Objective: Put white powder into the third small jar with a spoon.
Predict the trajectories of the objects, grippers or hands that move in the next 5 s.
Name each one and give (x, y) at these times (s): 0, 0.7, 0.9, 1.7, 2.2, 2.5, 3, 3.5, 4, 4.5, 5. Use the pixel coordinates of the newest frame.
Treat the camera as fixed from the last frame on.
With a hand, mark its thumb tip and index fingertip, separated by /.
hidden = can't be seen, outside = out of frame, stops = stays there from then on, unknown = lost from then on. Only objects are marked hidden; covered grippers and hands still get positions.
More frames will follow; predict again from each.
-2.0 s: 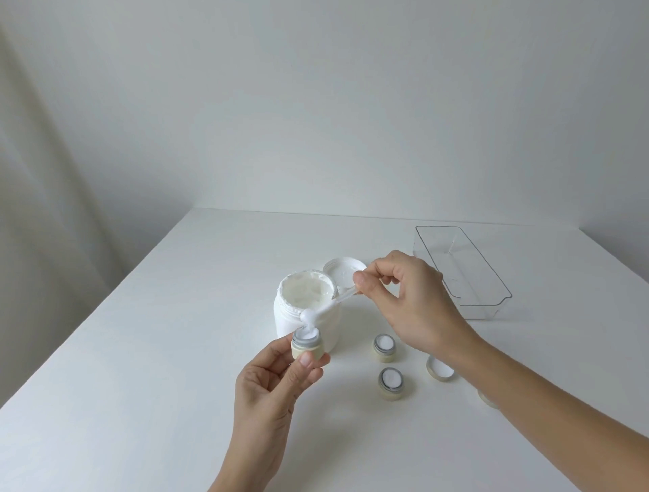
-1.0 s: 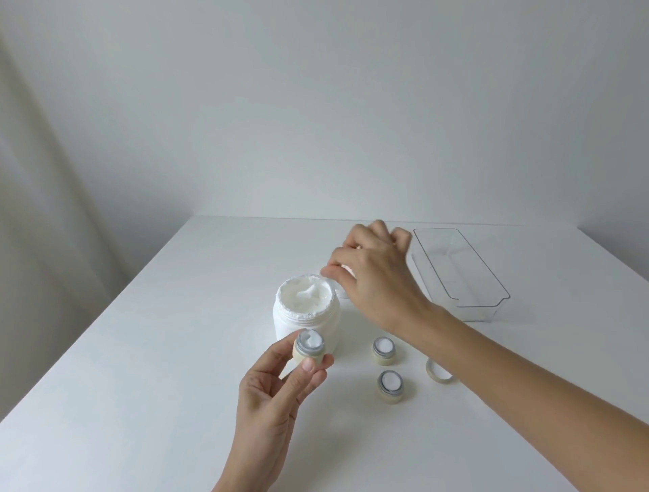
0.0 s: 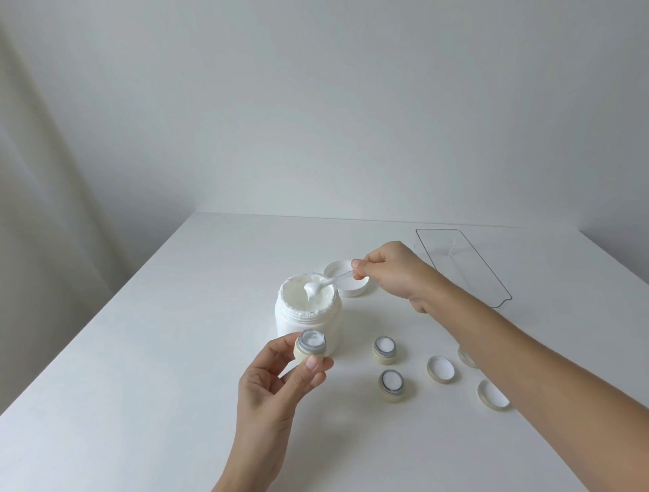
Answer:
small white plastic spoon: (332, 280) (337, 322) (341, 309) (333, 335) (348, 320) (345, 325) (342, 326) (349, 332) (328, 286) (342, 296) (351, 267)
left hand: (318, 366)/(314, 341) (327, 371)/(315, 338) (323, 368)/(316, 339) (302, 355)/(319, 353) (323, 372)/(306, 343) (325, 374)/(307, 343) (324, 368)/(322, 335) (313, 358)/(329, 349) (306, 351)/(322, 344) (303, 352)/(324, 342) (313, 352)/(324, 341)
right hand: (352, 262)/(353, 281) (356, 289)/(363, 316) (364, 277)/(366, 304) (370, 315)/(369, 320) (379, 292)/(383, 317) (378, 293)/(382, 319) (370, 296)/(375, 324) (369, 296)/(377, 324) (349, 266)/(346, 279) (385, 278)/(364, 286) (380, 250)/(377, 263)

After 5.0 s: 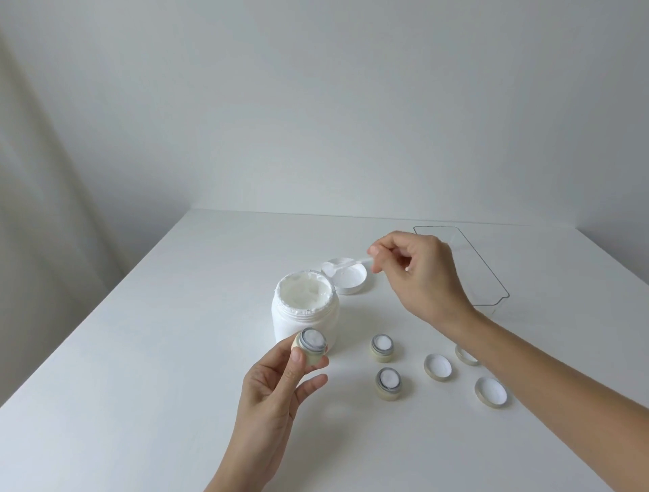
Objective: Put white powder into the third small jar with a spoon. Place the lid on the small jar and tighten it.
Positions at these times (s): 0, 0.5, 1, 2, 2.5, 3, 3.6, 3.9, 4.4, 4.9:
small white plastic spoon: (348, 264) (355, 277) (362, 282) stops
small cream-colored jar: (309, 346) (312, 346) (312, 345) (317, 349) (358, 361) (377, 373) (373, 382) (373, 380) stops
small gold lid with white lining: (438, 367) (438, 367) (438, 367) (438, 367) (448, 368) (417, 378) (391, 383) stops
left hand: (310, 350)/(321, 338) (311, 356)/(319, 332) (321, 364)/(318, 332) (309, 374)/(319, 344) (352, 368)/(360, 353) (374, 373)/(380, 352) (370, 376)/(385, 360) (376, 382)/(384, 358) (378, 385)/(387, 363) (385, 380)/(390, 357)
right hand: (378, 247)/(374, 260) (384, 255)/(380, 270) (390, 262)/(388, 274) (413, 281)/(412, 284) (438, 368)/(423, 335) (405, 389)/(385, 351) (389, 391)/(373, 360) (385, 362)/(403, 385) (387, 367)/(403, 385) (385, 390)/(384, 369)

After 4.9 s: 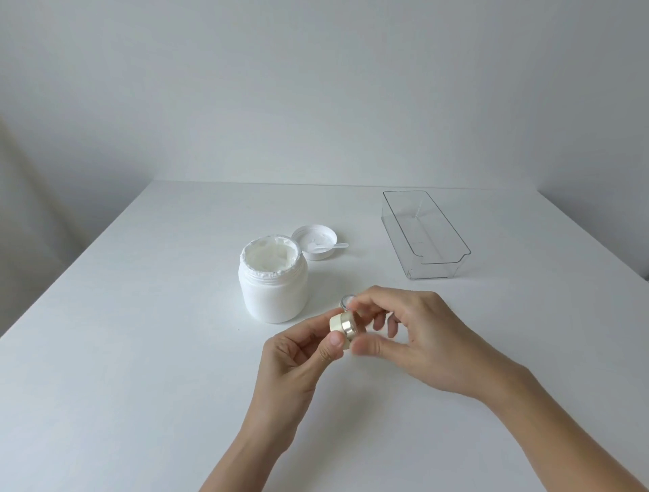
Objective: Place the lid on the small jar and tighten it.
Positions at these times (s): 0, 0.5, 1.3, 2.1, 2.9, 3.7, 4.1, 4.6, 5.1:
small cream-colored jar: (339, 330) (353, 323) (396, 323) stops
small cream-colored jar: hidden hidden (357, 341) (382, 340) (382, 335) (382, 335) (384, 339) (389, 340) (433, 343)
small gold lid with white lining: (352, 327) (365, 320) (400, 312) stops
small gold lid with white lining: hidden hidden (453, 339) (401, 334) (396, 334) (395, 333) (397, 337) (400, 336) (436, 336)
left hand: (346, 330)/(352, 310) (361, 338)/(359, 309) (370, 350)/(356, 332) (394, 360)/(388, 334) (388, 348)/(387, 332) (388, 346)/(389, 329) (393, 357)/(385, 328) (398, 356)/(391, 323) (370, 338)/(338, 284)
right hand: (345, 339)/(345, 321) (358, 331)/(358, 316) (438, 353)/(444, 316) (397, 349)/(383, 324) (398, 350)/(385, 321) (389, 332)/(385, 334) (390, 317)/(409, 348) (385, 341)/(387, 338) (424, 351)/(425, 336)

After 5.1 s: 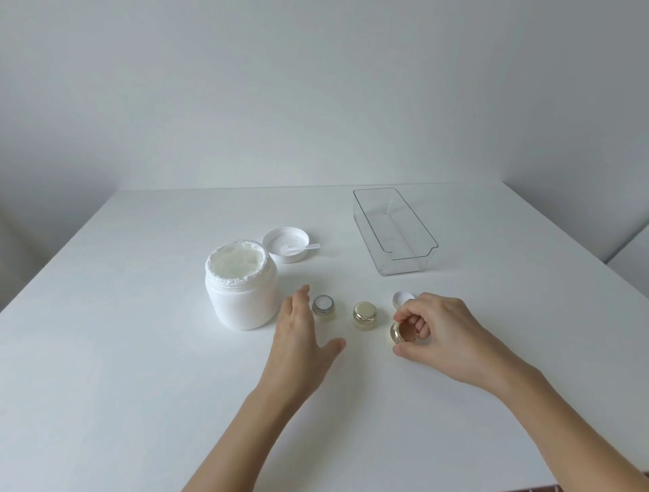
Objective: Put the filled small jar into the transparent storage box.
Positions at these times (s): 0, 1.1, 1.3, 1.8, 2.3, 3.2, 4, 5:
small cream-colored jar: (323, 307) (339, 298) (345, 300) (344, 298) (344, 298) (348, 299) (358, 304) (405, 240)
small gold lid with white lining: (404, 299) (373, 292) (358, 294) (354, 295) (353, 294) (354, 297) (367, 300) (408, 230)
left hand: (343, 337)/(309, 286) (354, 314)/(342, 289) (359, 317)/(340, 298) (355, 308)/(351, 293) (356, 314)/(347, 291) (357, 320)/(343, 295) (375, 320)/(357, 298) (369, 317)/(377, 298)
right hand: (395, 346)/(396, 331) (373, 306)/(365, 285) (362, 310)/(349, 282) (368, 311)/(349, 288) (357, 283)/(359, 294) (353, 300)/(353, 290) (357, 297)/(359, 309) (409, 240)/(395, 229)

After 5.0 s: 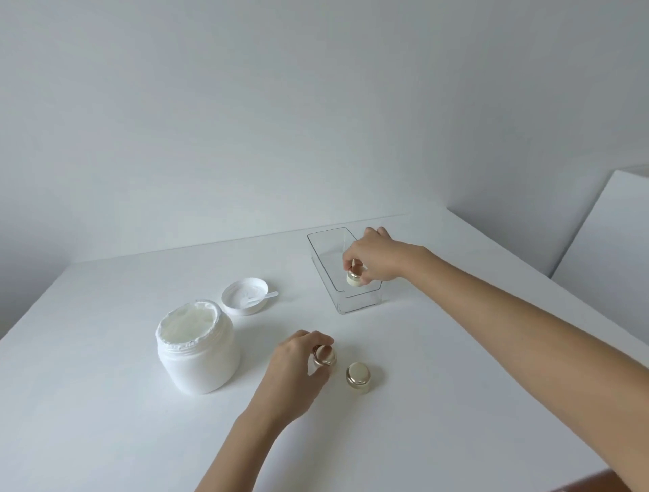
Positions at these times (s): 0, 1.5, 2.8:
small cream-colored jar: (323, 361) (343, 264) (340, 284)
small cream-colored jar: (358, 380) (380, 362) (356, 252)
small cream-colored jar: (356, 277) (361, 289) (361, 289)
small gold lid with white lining: (323, 354) (343, 258) (338, 276)
small gold lid with white lining: (358, 372) (384, 357) (360, 246)
small gold lid with white lining: (357, 268) (361, 283) (361, 283)
left hand: (328, 358)/(335, 338) (339, 269)/(339, 263) (328, 338)/(326, 319)
right hand: (361, 276)/(347, 267) (382, 364)/(367, 352) (361, 253)/(350, 241)

